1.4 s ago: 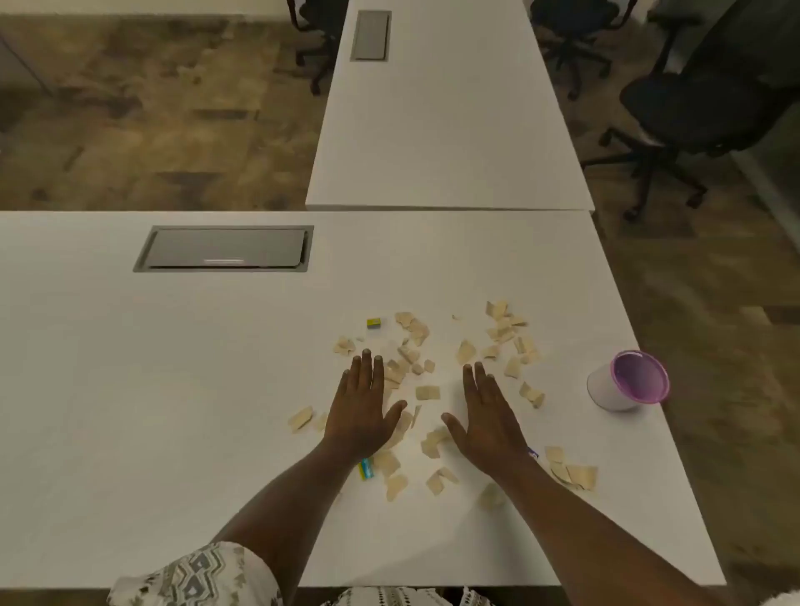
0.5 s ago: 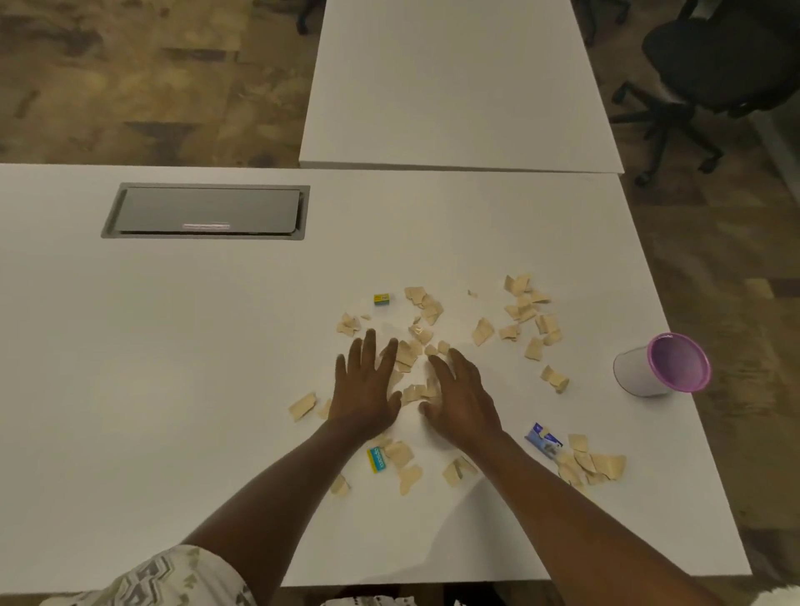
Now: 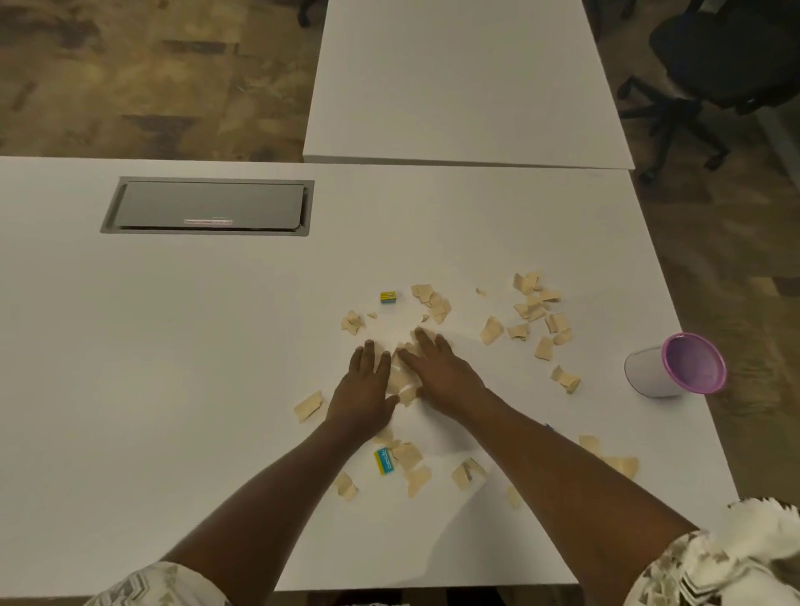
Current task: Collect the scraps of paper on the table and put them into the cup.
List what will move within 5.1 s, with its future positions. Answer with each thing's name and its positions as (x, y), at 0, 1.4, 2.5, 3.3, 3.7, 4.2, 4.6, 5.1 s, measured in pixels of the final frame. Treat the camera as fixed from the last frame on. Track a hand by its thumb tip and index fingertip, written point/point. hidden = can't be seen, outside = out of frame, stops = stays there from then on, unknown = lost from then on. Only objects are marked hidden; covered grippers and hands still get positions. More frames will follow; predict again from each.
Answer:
blue and white wrapper: (560, 444) (560, 444) (560, 444) (560, 444) (560, 444) (561, 449) (557, 447) (555, 425)
bunch of tan paper scraps: (389, 370) (454, 366) outside hidden hidden hidden hidden hidden
bunch of tan paper scraps: (409, 372) (475, 364) (691, 349) (663, 367) stops
bunch of tan paper scraps: (612, 460) (612, 460) (612, 460) (612, 460) (612, 460) (585, 464) (573, 448) (590, 442)
left hand: (398, 392)/(384, 345) (416, 359)/(421, 362) (686, 351)/(689, 353) (705, 348)/(702, 344) (659, 386)/(647, 381) (555, 465)/(559, 429) (555, 445)/(557, 434) (552, 424)/(553, 428)
right hand: (418, 378)/(401, 343) (480, 363)/(480, 363) (714, 358)/(703, 356) (733, 354)/(731, 353) (692, 404)/(688, 400) (573, 479)/(603, 426) (584, 467)/(577, 444) (605, 444)/(595, 438)

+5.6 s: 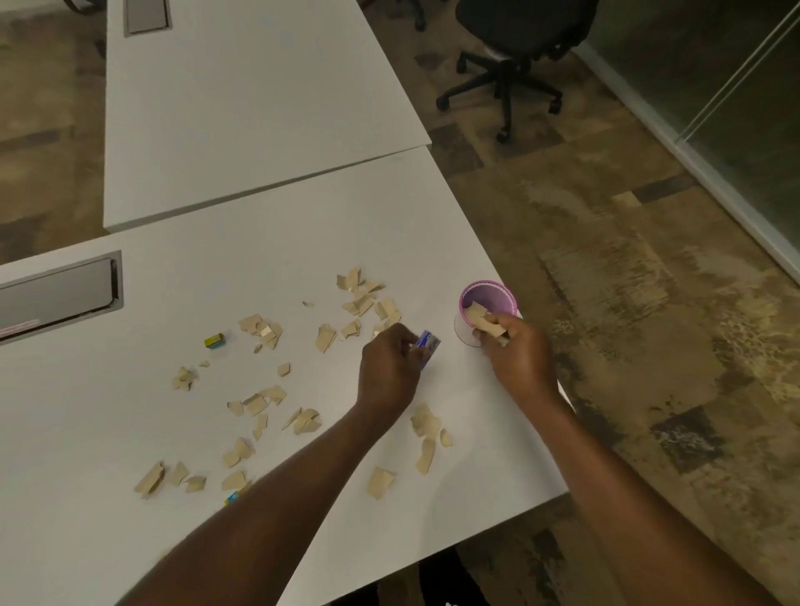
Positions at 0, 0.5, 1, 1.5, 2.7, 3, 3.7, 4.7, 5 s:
blue and white wrapper: (426, 345) (478, 292) (472, 299) stops
bunch of tan paper scraps: (258, 402) (258, 402) (258, 402) (258, 402) (282, 411) (294, 403) (315, 397) (392, 340) (464, 292)
bunch of tan paper scraps: (428, 431) (428, 431) (428, 431) (429, 429) (380, 375) (372, 365) (367, 372) (463, 316) (494, 302)
left hand: (415, 345)/(416, 346) (461, 295)/(462, 294) (466, 301)/(462, 287) (391, 478)/(383, 451) (355, 414)/(314, 374) (350, 440)/(315, 378) (322, 446)/(323, 417) (384, 343)/(398, 336) (458, 296)/(467, 292)
right hand: (479, 332)/(477, 324) (488, 313)/(485, 297) (487, 308)/(485, 290) (421, 459)/(442, 404) (377, 397)/(363, 339) (387, 418)/(358, 360) (392, 396)/(377, 395) (452, 317)/(448, 310) (490, 300)/(487, 295)

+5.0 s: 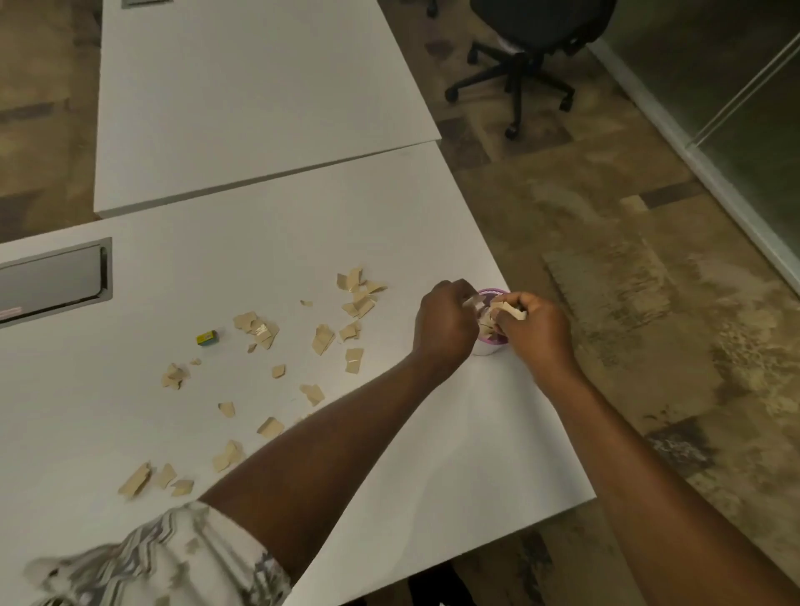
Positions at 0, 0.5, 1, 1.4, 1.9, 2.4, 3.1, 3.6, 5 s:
teal and yellow paper sleeve: hidden hidden hidden hidden hidden (228, 511) (237, 486) stops
bunch of tan paper scraps: (472, 302) (499, 300) (492, 313) hidden hidden hidden hidden hidden hidden
bunch of tan paper scraps: (152, 479) (152, 479) (152, 479) (152, 479) (152, 479) (143, 485) (171, 437) (180, 438) (201, 476)
bunch of tan paper scraps: hidden hidden hidden hidden hidden (243, 498) (251, 463) (251, 465) (275, 444)
left hand: (466, 307)/(475, 303) (499, 331)/(497, 305) (490, 317)/(496, 305) (441, 332)/(440, 319) (307, 422)/(302, 402) (212, 511)/(154, 483) (233, 487)/(196, 441) (200, 515)/(196, 438) (184, 482)/(196, 471)
right hand: (498, 311)/(495, 306) (504, 312)/(501, 299) (509, 317)/(498, 308) (447, 337)/(451, 318) (339, 428)/(344, 412) (282, 507)/(287, 509) (255, 463)/(251, 432) (274, 467)/(230, 445) (275, 444)/(262, 443)

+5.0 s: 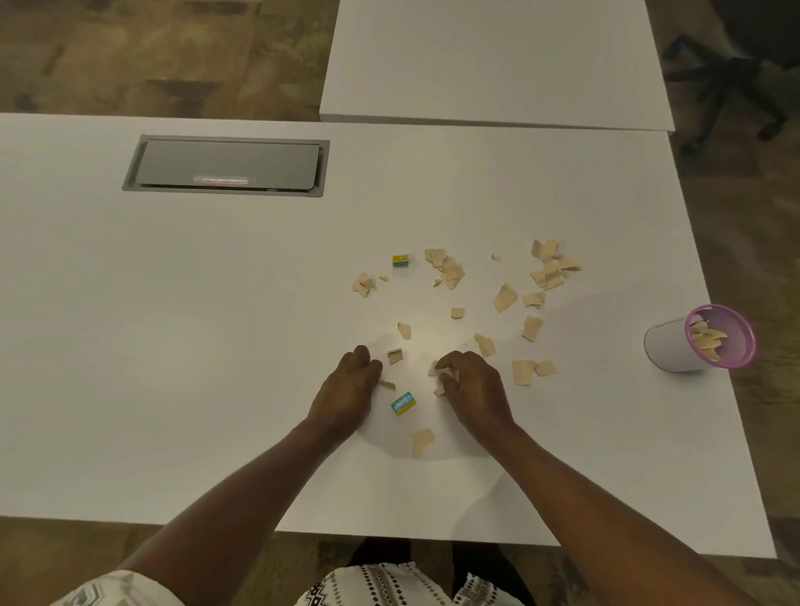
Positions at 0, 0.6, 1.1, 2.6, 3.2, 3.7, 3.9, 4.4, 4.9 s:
teal and yellow paper sleeve: (404, 404) (404, 404) (404, 404) (404, 404) (404, 404) (404, 404) (404, 404) (413, 385) (414, 384)
bunch of tan paper scraps: (380, 380) (435, 347) (625, 320) hidden hidden hidden hidden hidden hidden
bunch of tan paper scraps: (442, 377) (489, 356) (653, 333) (712, 330) stops
bunch of tan paper scraps: (532, 371) (532, 371) (532, 371) (532, 371) (532, 371) (526, 331) (507, 344) (486, 341) (468, 355)
bunch of tan paper scraps: hidden hidden hidden hidden (399, 367) (391, 368) (388, 368) (399, 339) (399, 339)
left hand: (361, 379)/(372, 374) (412, 349)/(424, 354) (599, 319)/(609, 329) (715, 312)/(716, 300) (489, 366)/(462, 333) (430, 424)/(381, 369) (420, 433)/(377, 380) (413, 392)/(376, 343) (434, 408)/(400, 355)
right hand: (451, 378)/(440, 372) (491, 357)/(492, 350) (669, 329)/(672, 321) (757, 341)/(757, 324) (564, 369)/(592, 335) (502, 380)/(532, 338) (479, 393)/(507, 346) (481, 363)/(508, 316) (453, 391)/(460, 336)

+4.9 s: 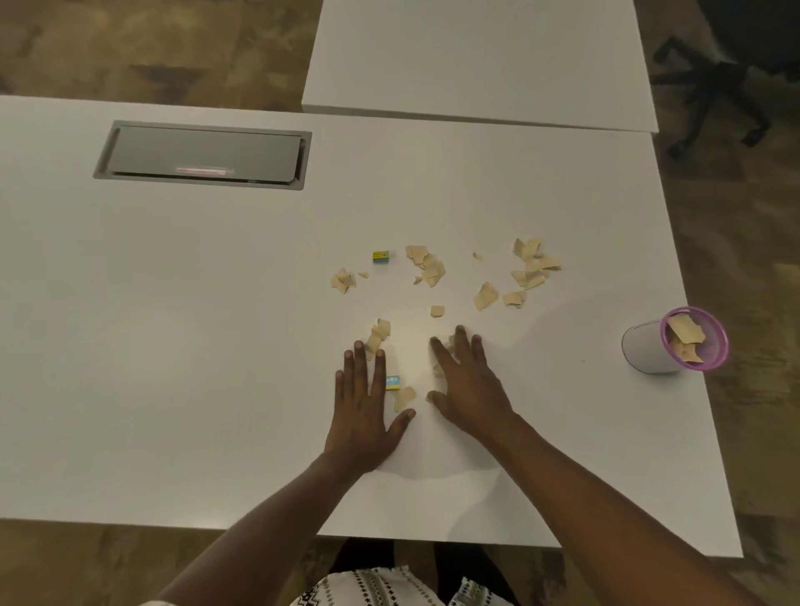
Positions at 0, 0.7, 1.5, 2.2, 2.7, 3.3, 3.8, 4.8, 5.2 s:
bunch of tan paper scraps: (446, 354) (438, 376) (430, 377) (460, 353) (554, 331) (701, 337) (700, 336) (687, 340) (683, 342)
left hand: (410, 407)/(377, 354) (368, 377)/(384, 337) (359, 367)/(369, 350) (368, 332)/(369, 339) (461, 304)/(463, 308) (684, 325)/(691, 327) (684, 336)/(696, 316) (528, 364)/(522, 334) (473, 368)/(464, 340)
right hand: (430, 390)/(438, 335) (450, 380)/(442, 376) (447, 383)/(443, 388) (463, 349)/(459, 349) (557, 331)/(559, 320) (716, 342)/(712, 340) (720, 354)/(723, 330) (663, 339)/(675, 342) (577, 362)/(588, 341)

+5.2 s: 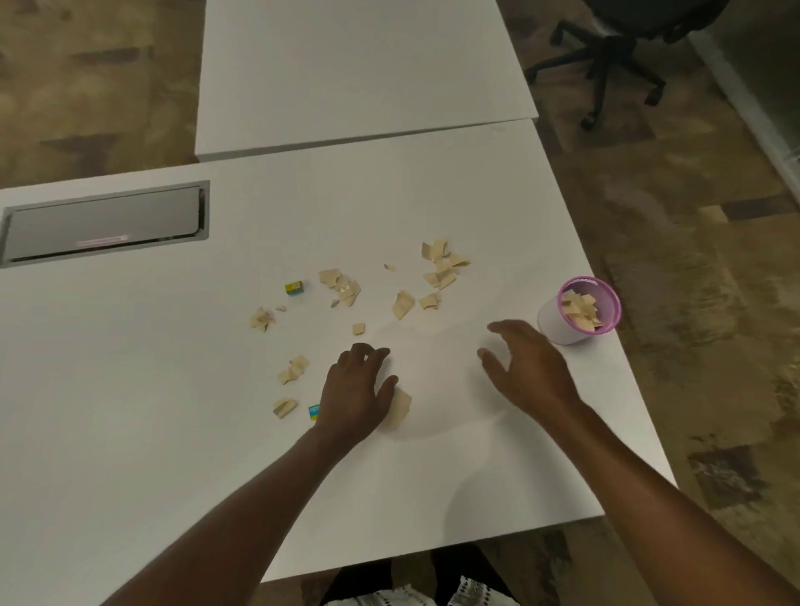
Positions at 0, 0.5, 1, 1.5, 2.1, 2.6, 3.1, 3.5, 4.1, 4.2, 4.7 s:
teal and yellow paper sleeve: (315, 411) (315, 411) (321, 407) (326, 402) (352, 374) (546, 303) (560, 307) (571, 311) stops
bunch of tan paper scraps: (399, 407) (390, 403) (374, 403) (357, 403) (419, 366) (594, 305) stops
left hand: (392, 378)/(383, 352) (303, 416)/(270, 381) (327, 440)/(323, 398) (319, 421)/(321, 412) (354, 378)/(357, 362) (551, 305)/(547, 287) (572, 313)/(575, 304) (557, 322)/(553, 306) (364, 369)/(358, 355) (339, 379)/(335, 367) (307, 413)/(282, 370)
right hand: (484, 351)/(493, 328) (404, 403)/(434, 361) (380, 426)/(341, 385) (373, 419)/(365, 418) (419, 366)/(418, 364) (610, 307)/(604, 302) (618, 304)/(608, 290) (589, 307)/(591, 291) (412, 359)/(410, 344) (391, 375)/(389, 361) (339, 439)/(334, 439)

